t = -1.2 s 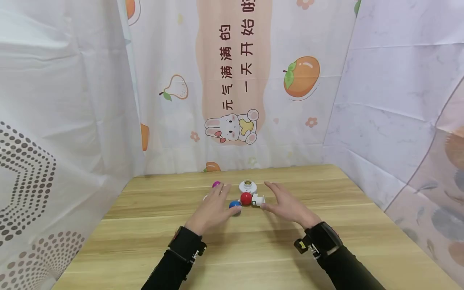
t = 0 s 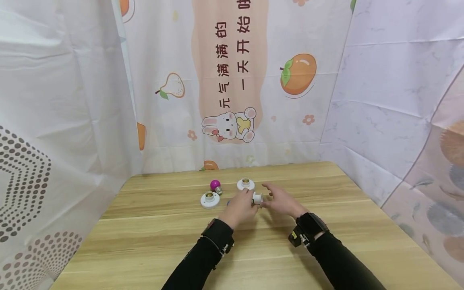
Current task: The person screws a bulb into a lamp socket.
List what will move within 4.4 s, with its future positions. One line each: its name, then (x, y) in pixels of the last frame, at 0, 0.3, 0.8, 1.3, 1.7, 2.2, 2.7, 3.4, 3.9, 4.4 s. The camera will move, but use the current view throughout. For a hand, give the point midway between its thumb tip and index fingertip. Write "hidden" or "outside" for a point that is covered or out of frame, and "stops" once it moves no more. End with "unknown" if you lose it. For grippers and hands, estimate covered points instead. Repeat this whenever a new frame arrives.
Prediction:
white cylindrical lamp socket: (257, 199) (258, 199) (261, 200) (260, 201) (260, 200) (258, 199) (254, 200) (248, 200) (244, 199) (238, 196)
left hand: (261, 200) (262, 201) (262, 205) (261, 207) (260, 208) (260, 204) (257, 206) (254, 206) (253, 203) (250, 199)
right hand: (266, 194) (264, 197) (265, 202) (266, 204) (265, 203) (261, 201) (260, 202) (257, 206) (253, 204) (247, 203)

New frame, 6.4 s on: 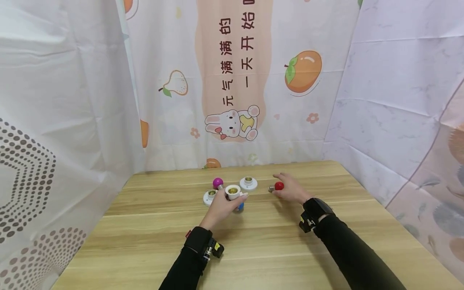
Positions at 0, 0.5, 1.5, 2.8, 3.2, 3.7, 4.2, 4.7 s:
red light bulb: (278, 186) (277, 188) (276, 187) (267, 176) (264, 175) (257, 177) (251, 182) (247, 184)
right hand: (278, 185) (280, 191) (279, 188) (269, 177) (266, 175) (258, 177) (252, 182) (249, 185)

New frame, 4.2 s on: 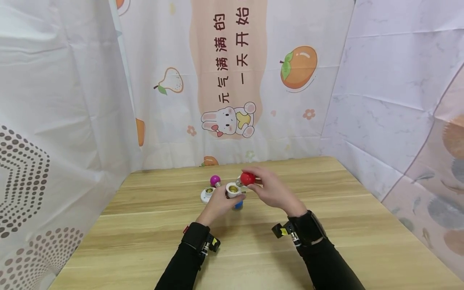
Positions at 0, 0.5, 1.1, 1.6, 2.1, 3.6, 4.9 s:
red light bulb: (246, 179) (243, 181) (242, 185) (241, 188) stops
right hand: (248, 180) (245, 182) (244, 186) (244, 188) (243, 190) (240, 187) (244, 192)

